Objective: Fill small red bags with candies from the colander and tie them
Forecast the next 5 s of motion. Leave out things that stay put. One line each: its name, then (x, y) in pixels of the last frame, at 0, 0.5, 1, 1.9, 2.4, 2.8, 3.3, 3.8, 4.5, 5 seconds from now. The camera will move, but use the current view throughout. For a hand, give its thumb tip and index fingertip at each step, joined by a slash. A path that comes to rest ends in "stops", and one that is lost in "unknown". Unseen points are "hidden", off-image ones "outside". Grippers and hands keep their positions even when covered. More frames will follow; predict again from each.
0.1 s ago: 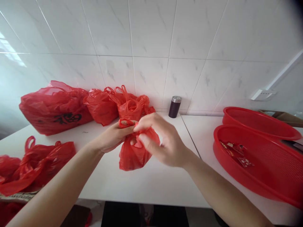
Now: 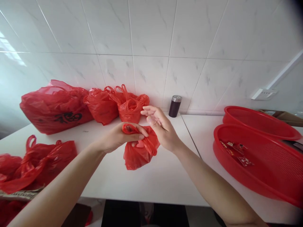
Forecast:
small red plastic bag: (140, 148) (148, 158) (147, 163) (147, 155) (151, 153) (150, 150) (152, 153) (148, 157) (63, 161) (63, 161)
small red plastic bag: (150, 112) (150, 112) (150, 112) (150, 112) (150, 112) (150, 112) (150, 112) (150, 112) (150, 112) (157, 124)
left hand: (143, 137)/(144, 139) (140, 135)/(146, 132) (136, 140)/(146, 133) (136, 147)/(140, 147) (135, 141)/(136, 146) (136, 138)/(137, 141) (130, 138)/(132, 139) (142, 148)/(143, 143) (127, 164)/(129, 160) (129, 153)/(129, 148)
right hand: (148, 123)/(141, 116) (147, 132)/(146, 136) (145, 136)/(142, 140) (150, 146)/(152, 143) (164, 148)/(165, 149) (161, 147)/(163, 150) (170, 142)/(175, 147) (177, 142)/(181, 142) (151, 126)/(150, 122) (162, 123)/(160, 122)

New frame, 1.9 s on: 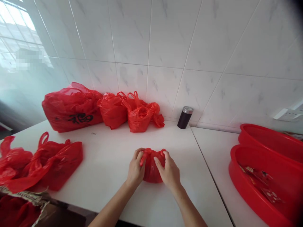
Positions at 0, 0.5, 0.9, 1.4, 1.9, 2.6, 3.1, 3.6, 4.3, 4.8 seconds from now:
small red plastic bag: (152, 166) (157, 165) (155, 161) (158, 165) (154, 169) (72, 160) stops
small red plastic bag: (159, 120) (159, 120) (159, 120) (159, 120) (159, 120) (159, 120) (167, 134) (157, 154) (158, 161) (170, 185)
left hand: (143, 157)/(147, 157) (142, 149)/(142, 155) (143, 147)/(144, 149) (137, 146)/(139, 147) (149, 159)/(150, 153) (132, 175)/(134, 170) (136, 163)/(135, 157) (132, 156)/(134, 159) (132, 173)/(131, 161) (133, 176)/(150, 172)
right hand: (158, 159)/(161, 154) (172, 161)/(173, 163) (169, 159)/(171, 164) (180, 157)/(184, 163) (187, 157)/(191, 158) (159, 135)/(158, 130) (172, 134)/(170, 133) (189, 159)/(190, 157) (173, 170)/(168, 160) (207, 212)/(186, 187)

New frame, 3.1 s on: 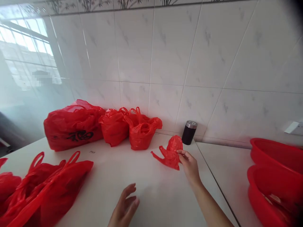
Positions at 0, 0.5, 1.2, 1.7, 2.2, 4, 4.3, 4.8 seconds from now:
small red plastic bag: (171, 153) (162, 181) (164, 190) outside outside outside outside outside
red plastic colander: (278, 197) (278, 197) (278, 197) (278, 197) outside (263, 199) stops
handful of red wrapped candies: (289, 213) (289, 213) (289, 213) (289, 213) (289, 213) (235, 205) (237, 176) outside
left hand: (138, 194)/(137, 183) (133, 184)/(136, 188) (134, 213)/(132, 195) (134, 213)/(155, 206) outside (152, 215)/(154, 198) (162, 222)/(160, 200) outside/(169, 193)
right hand: (178, 154)/(175, 152) (201, 187)/(202, 184) (182, 202)/(175, 188) outside (237, 204)/(233, 190) (230, 203)/(229, 204) (239, 187)/(233, 180) (213, 216)/(196, 196)

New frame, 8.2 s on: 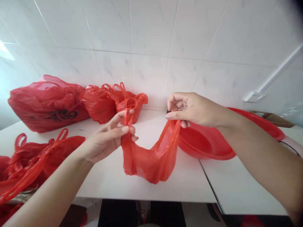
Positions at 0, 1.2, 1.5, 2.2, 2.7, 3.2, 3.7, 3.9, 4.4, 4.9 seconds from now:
small red plastic bag: (151, 158) (144, 157) (144, 154) (147, 155) (145, 152) (146, 154) (128, 151) outside outside hidden
left hand: (130, 129)/(135, 115) (137, 136)/(145, 131) (122, 152)/(125, 158) (133, 144)/(134, 148) (128, 146)/(131, 147) (125, 142)/(125, 139) (120, 152)/(122, 151) outside outside unknown
right hand: (166, 117)/(171, 114) (142, 136)/(140, 140) (162, 138)/(165, 145) (158, 143)/(161, 145) (162, 144)/(161, 144) (164, 143)/(165, 141) (163, 143)/(168, 140) (149, 152)/(153, 149) (72, 191)/(77, 190) (74, 189)/(79, 189)

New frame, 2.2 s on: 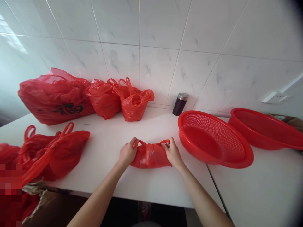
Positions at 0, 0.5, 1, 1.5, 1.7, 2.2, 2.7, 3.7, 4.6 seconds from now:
small red plastic bag: (62, 154) (62, 154) (62, 154) (62, 154) (62, 154) (62, 154) (62, 154) outside hidden
small red plastic bag: (151, 155) (148, 152) (149, 153) (132, 152) outside outside hidden hidden hidden
left hand: (137, 142)/(138, 147) (132, 144)/(134, 145) (128, 140)/(129, 137) (123, 153)/(125, 152) outside outside unknown
right hand: (163, 144)/(166, 145) (167, 144)/(166, 144) (169, 143)/(170, 142) (169, 144)/(173, 141) (154, 152)/(158, 149) (76, 186)/(80, 185) (78, 185)/(82, 185) stops

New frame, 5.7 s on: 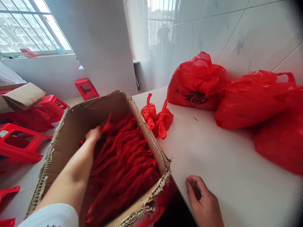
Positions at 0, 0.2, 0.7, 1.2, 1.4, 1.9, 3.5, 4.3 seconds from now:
small tied red candy bag: (107, 132) (112, 142) hidden hidden hidden hidden hidden hidden
small tied red candy bag: (164, 120) (164, 120) (163, 121) (154, 102) (114, 106) (110, 138) hidden hidden
small tied red candy bag: (149, 115) (149, 115) (149, 115) (149, 115) (149, 115) (149, 115) (107, 127) hidden
left hand: (106, 132)/(104, 130) (114, 140)/(112, 138) (162, 111)/(158, 109) (142, 90)/(141, 95) (105, 95)/(103, 99) (112, 140)/(111, 139) (108, 132)/(104, 128) (104, 116)/(98, 112)

